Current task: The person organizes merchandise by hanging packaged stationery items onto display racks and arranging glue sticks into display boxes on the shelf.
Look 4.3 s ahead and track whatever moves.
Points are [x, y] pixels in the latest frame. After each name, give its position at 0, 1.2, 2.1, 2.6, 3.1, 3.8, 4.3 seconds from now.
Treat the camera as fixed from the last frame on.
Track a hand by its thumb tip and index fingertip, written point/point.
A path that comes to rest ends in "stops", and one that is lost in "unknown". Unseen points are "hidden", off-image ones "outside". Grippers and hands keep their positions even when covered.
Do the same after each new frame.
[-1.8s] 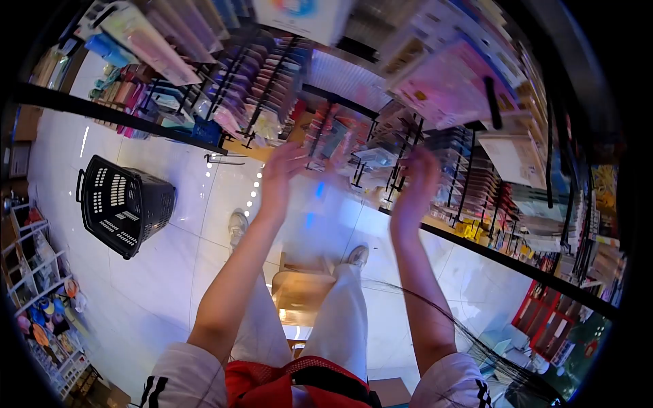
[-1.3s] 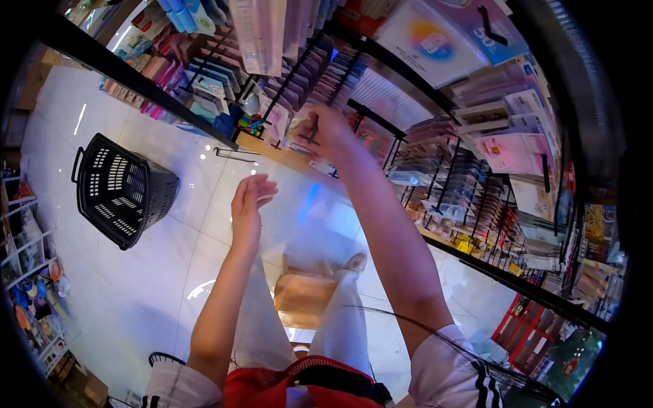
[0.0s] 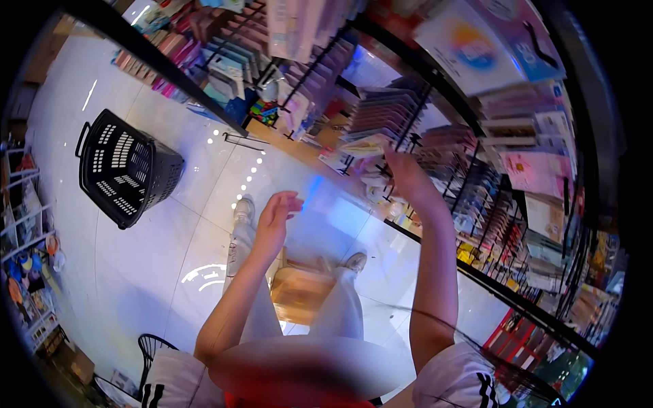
display hook of small clear packs with white labels: hidden hidden [275, 80] [281, 76] [265, 89] [233, 191] [213, 198]
display hook of pink and purple stationery packs: [311, 89] [296, 90] [319, 88] [310, 97] [310, 97] [310, 97] [322, 98]
left hand: [284, 196]/[296, 195] [280, 91]/[305, 112] [234, 92]/[242, 88] [254, 71]/[261, 70] [226, 107]/[237, 104] [219, 254]/[232, 258] [205, 256]/[215, 260]
right hand: [382, 156]/[383, 165] [365, 26]/[365, 12] [360, 18]/[363, 10] [327, 10]/outside [322, 32]/[327, 19] [338, 65]/[352, 49] [376, 33]/[374, 19]

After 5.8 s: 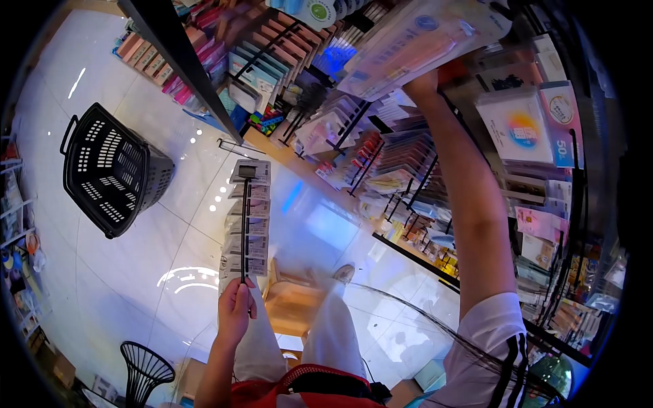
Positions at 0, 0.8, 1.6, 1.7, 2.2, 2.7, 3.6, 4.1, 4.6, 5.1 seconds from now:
display hook of small clear packs with white labels: [247, 222] [237, 218] [244, 226] [251, 228] [269, 228] [245, 223] [258, 223] [272, 220] [311, 242] [347, 234]
display hook of yellow craft knife packs: [403, 163] [403, 163] [407, 158] [408, 155] [413, 158] [408, 154] [412, 150] [407, 147] [402, 152] [402, 152]
display hook of pink and purple stationery packs: [337, 122] [328, 120] [347, 109] stops
left hand: [243, 283]/[253, 287] [233, 278]/[244, 283] [240, 292]/[251, 295] [245, 291]/[255, 295] [260, 291]/[270, 295] [241, 287]/[251, 291] [252, 283]/[261, 289] [267, 280]/[275, 285] [304, 288]/[307, 293] [336, 276]/[335, 265]
right hand: [405, 57]/[406, 50] [395, 60]/[397, 51] [450, 111]/[455, 104] [450, 109]/[453, 103] [456, 118]/[474, 118] [415, 175]/[417, 187] [428, 173]/[426, 163] [417, 175]/[422, 166] [339, 272]/[343, 260] [323, 257]/[323, 252]

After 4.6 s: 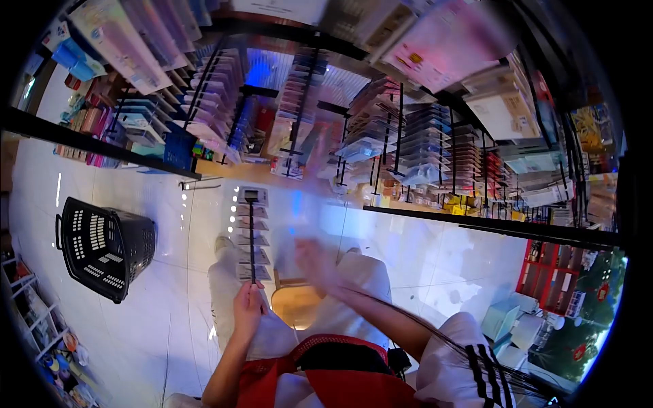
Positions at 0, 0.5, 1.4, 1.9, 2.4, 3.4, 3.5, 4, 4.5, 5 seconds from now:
display hook of small clear packs with white labels: [253, 237] [313, 218] [308, 224] [325, 229] [331, 221] [327, 220] [330, 218] [338, 220] [323, 220] [318, 222]
left hand: [254, 285]/[262, 289] [314, 263]/[310, 252] [313, 284]/[315, 275] [319, 269]/[321, 259] [323, 251]/[323, 247] [320, 248]/[318, 247] [321, 247]/[320, 246] [326, 249]/[326, 247] [319, 249]/[318, 248] [316, 252]/[316, 249]
right hand: [294, 257]/[297, 244] [295, 249]/[297, 245] [301, 261]/[301, 259] [314, 256]/[313, 252] [322, 242]/[319, 237] [380, 187]/[387, 180] [389, 184]/[392, 179] [405, 183]/[410, 181] [351, 186]/[357, 177] [336, 153]/[337, 151]

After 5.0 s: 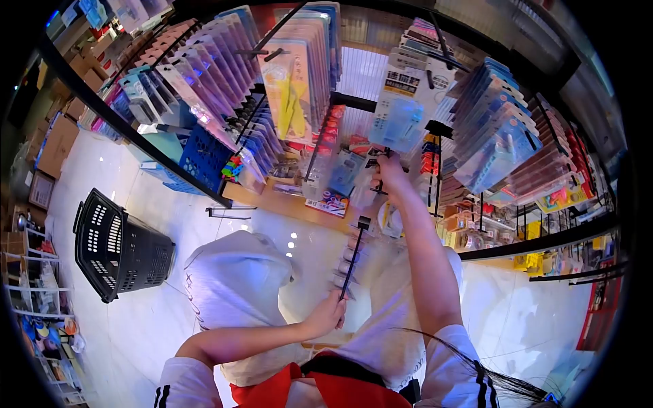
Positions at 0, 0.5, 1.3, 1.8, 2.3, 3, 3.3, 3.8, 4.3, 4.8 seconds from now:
display hook of small clear packs with white labels: [352, 259] [355, 257] [364, 259] [379, 266] [393, 272] [397, 270] [394, 267] [387, 272] [388, 266] [382, 268]
display hook of small brown and pink packs: [480, 204] [480, 204] [480, 204] [480, 204] [474, 191] [488, 192] [488, 187] [478, 213] stops
left hand: [344, 302]/[345, 300] [346, 303]/[348, 301] [352, 304]/[353, 302] [361, 307]/[361, 307] [373, 306]/[372, 306] [376, 308]/[375, 308] [377, 308]/[376, 307] [372, 312]/[373, 310] [372, 307]/[373, 306] [368, 307]/[368, 306]
right hand: [378, 157]/[380, 156] [375, 160]/[378, 153] [366, 158]/[377, 155] [437, 205]/[436, 214] [465, 212]/[468, 210] [476, 210]/[475, 212] [474, 212]/[480, 211] [434, 189]/[427, 193] [434, 195]/[434, 192] [424, 204]/[441, 198]

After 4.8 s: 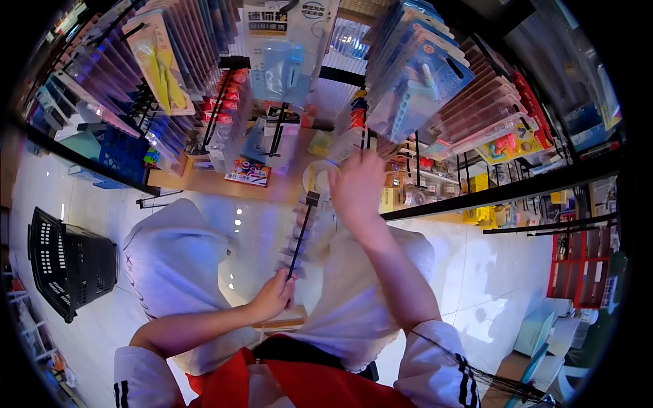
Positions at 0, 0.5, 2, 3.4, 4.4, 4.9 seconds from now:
display hook of small clear packs with white labels: [302, 237] [291, 234] [325, 242] [317, 237] [326, 241] [318, 241]
black display hook with a few clear packets: [278, 131] [277, 123] [318, 124] stops
display hook of packaged tape rolls: [355, 133] [359, 155] [359, 155] [359, 155] [376, 143] [375, 153]
display hook of small brown and pink packs: [402, 165] [402, 165] [409, 144] [405, 148] [409, 157] [409, 157]
right hand: [335, 161]/[356, 153] [267, 119]/[264, 128] [414, 147]/[411, 145] [421, 148]/[419, 150] [376, 158]/[379, 138] [378, 159]/[387, 159]

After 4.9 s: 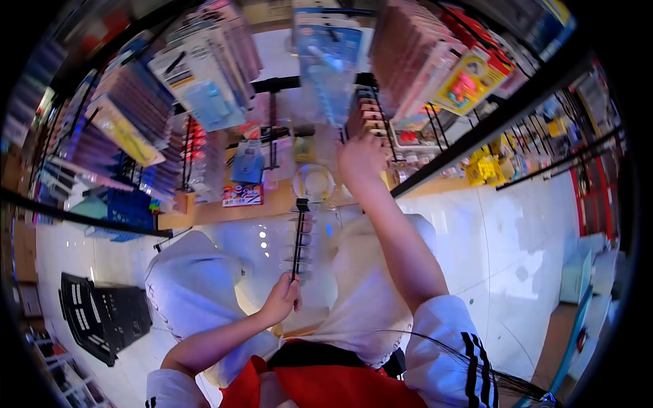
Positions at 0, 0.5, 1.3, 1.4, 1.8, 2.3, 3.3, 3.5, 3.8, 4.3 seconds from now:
display hook of small clear packs with white labels: [301, 241] [289, 238] [270, 233] [269, 234] [226, 223] [190, 157] [198, 140] [186, 152] [186, 152] hidden
black display hook with a few clear packets: [273, 133] [273, 131] [288, 121] [288, 122] [283, 129] [283, 133] [281, 132] [272, 138] [272, 138] hidden
display hook of packaged tape rolls: [337, 143] [320, 135] [320, 135] [320, 135] [320, 135] [320, 135] [320, 135] [320, 135] [320, 135] hidden
display hook of red-topped clear packs: [199, 155] [199, 155] [199, 155] [199, 155] [199, 155] [199, 155] [199, 155] [199, 155] [192, 157] [213, 140]
left hand: [296, 283]/[298, 282] [291, 281]/[293, 282] [281, 280]/[284, 279] [278, 280]/[282, 279] [242, 267]/[248, 265] [209, 175]/[216, 178] [221, 159]/[226, 165] [185, 173]/[187, 178] [184, 175]/[189, 182] [193, 175]/[202, 175]
right hand: [341, 148]/[352, 145] [262, 141]/[265, 145] [279, 141]/[286, 133] [283, 143]/[289, 135] [282, 138]/[285, 141] [284, 136]/[286, 141] [289, 140]/[296, 135] [251, 211]/[245, 186] [183, 173]/[175, 152] [204, 118]/[205, 103]

